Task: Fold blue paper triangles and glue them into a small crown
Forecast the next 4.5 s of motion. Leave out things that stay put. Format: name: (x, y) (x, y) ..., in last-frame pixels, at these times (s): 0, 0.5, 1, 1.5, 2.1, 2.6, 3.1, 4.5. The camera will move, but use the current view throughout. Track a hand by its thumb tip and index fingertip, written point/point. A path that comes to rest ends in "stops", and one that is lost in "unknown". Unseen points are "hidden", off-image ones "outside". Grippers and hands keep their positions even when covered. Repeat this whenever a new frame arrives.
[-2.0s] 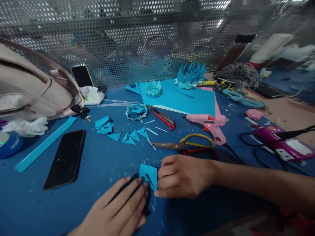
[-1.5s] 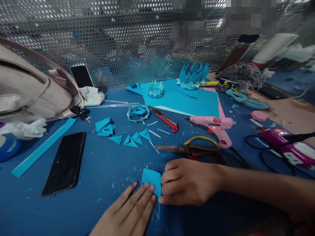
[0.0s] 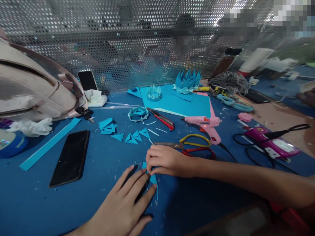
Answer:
right hand: (149, 176)/(150, 173) (148, 175)/(149, 172) (147, 175)/(149, 173) (148, 173)/(148, 171) (164, 189)/(154, 181) (159, 178)/(149, 175) (148, 172)/(151, 169) (158, 169)/(150, 164)

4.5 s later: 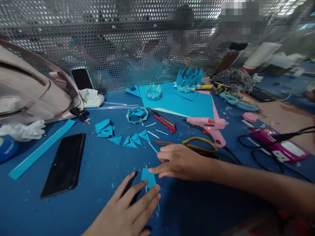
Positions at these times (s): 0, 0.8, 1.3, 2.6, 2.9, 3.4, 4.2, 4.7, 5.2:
small folded blue paper: (149, 178) (148, 179) (149, 180) (150, 180) (150, 180) (149, 179) (151, 181) (152, 189) (157, 187)
left hand: (154, 226)/(161, 198) (149, 221)/(162, 207) (148, 212)/(157, 201) (154, 230)/(155, 199) (154, 230)/(157, 197) outside/(157, 193) (147, 198)/(155, 190) (149, 186)/(149, 184) (148, 185)/(148, 190)
right hand: (158, 177)/(150, 171) (161, 194)/(151, 185) (166, 193)/(155, 186) (169, 200)/(158, 194) (170, 205)/(162, 199) (169, 196)/(161, 193) (155, 176)/(160, 174) (158, 187)/(155, 181) (159, 190)/(159, 186)

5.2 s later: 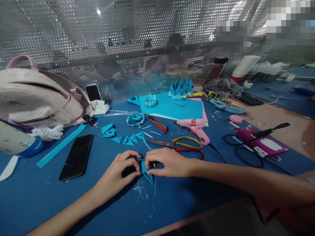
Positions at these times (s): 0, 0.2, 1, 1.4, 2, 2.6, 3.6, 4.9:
small folded blue paper: (147, 172) (147, 168) (145, 169) (145, 167) (144, 165) (145, 162) (143, 164) (137, 172)
left hand: (140, 170)/(139, 174) (143, 168)/(141, 166) (141, 165)/(140, 167) (141, 163)/(142, 164) (143, 160)/(144, 163) (141, 161)/(143, 166) (142, 177)/(145, 173) (135, 183)/(140, 177)
right hand: (148, 174)/(149, 171) (149, 169)/(144, 161) (147, 165)/(149, 165) (148, 159)/(148, 161) (148, 161)/(148, 162) (149, 160)/(151, 163) (149, 168)/(147, 164) (141, 179)/(132, 169)

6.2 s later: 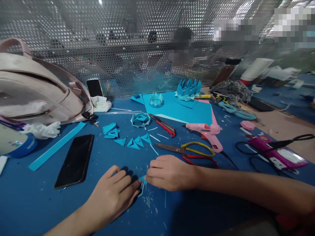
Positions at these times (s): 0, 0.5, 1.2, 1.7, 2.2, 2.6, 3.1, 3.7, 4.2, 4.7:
small folded blue paper: (143, 179) (145, 180) (146, 178) (149, 178) (146, 176) (149, 178) (148, 177) (149, 181) (148, 174) (148, 171)
left hand: (138, 186)/(142, 183) (138, 187)/(144, 176) (136, 186)/(142, 178) (133, 188)/(142, 180) (134, 190)/(144, 178) (141, 195)/(151, 184) (140, 191)/(149, 184) (141, 191)/(147, 187) (145, 188)/(151, 184) (143, 189)/(154, 181)
right hand: (149, 178)/(151, 178) (150, 186)/(145, 178) (155, 182)/(155, 177) (159, 180)/(166, 177) (151, 175)/(154, 172) (152, 172)/(152, 170) (147, 179)/(143, 171) (152, 176)/(151, 174) (152, 179)/(148, 170) (155, 172)/(155, 174)

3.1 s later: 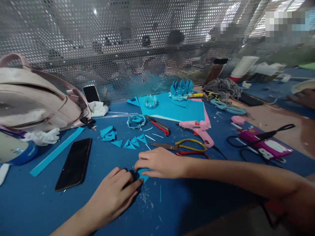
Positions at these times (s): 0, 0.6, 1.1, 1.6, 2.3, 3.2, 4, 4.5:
left hand: (136, 187)/(144, 180) (136, 187)/(142, 183) (140, 184)/(146, 181) (139, 186)/(149, 177) (139, 188)/(148, 181) (144, 192)/(150, 179) (140, 187)/(149, 179) (141, 190)/(149, 181)
right hand: (143, 176)/(138, 170) (147, 174)/(146, 171) (147, 176)/(143, 168) (150, 169)/(150, 172) (146, 168)/(150, 168) stops

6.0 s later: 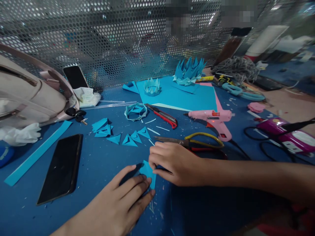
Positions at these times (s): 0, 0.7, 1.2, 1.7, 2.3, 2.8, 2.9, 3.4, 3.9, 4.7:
left hand: (146, 208)/(156, 193) (146, 201)/(159, 187) (149, 202)/(157, 190) (149, 195)/(157, 187) (147, 203)/(157, 188) (144, 208)/(155, 193) (144, 208)/(154, 193) (144, 205)/(156, 189) (148, 205)/(156, 189) (153, 202)/(155, 192)
right hand: (154, 169)/(157, 170) (154, 170)/(157, 170) (158, 171)/(157, 175) (161, 179)/(158, 179) (161, 170)/(163, 172) (152, 178)/(153, 178) (151, 177)/(150, 178) (152, 181)/(149, 178) (151, 175)/(152, 175) (152, 170)/(151, 165)

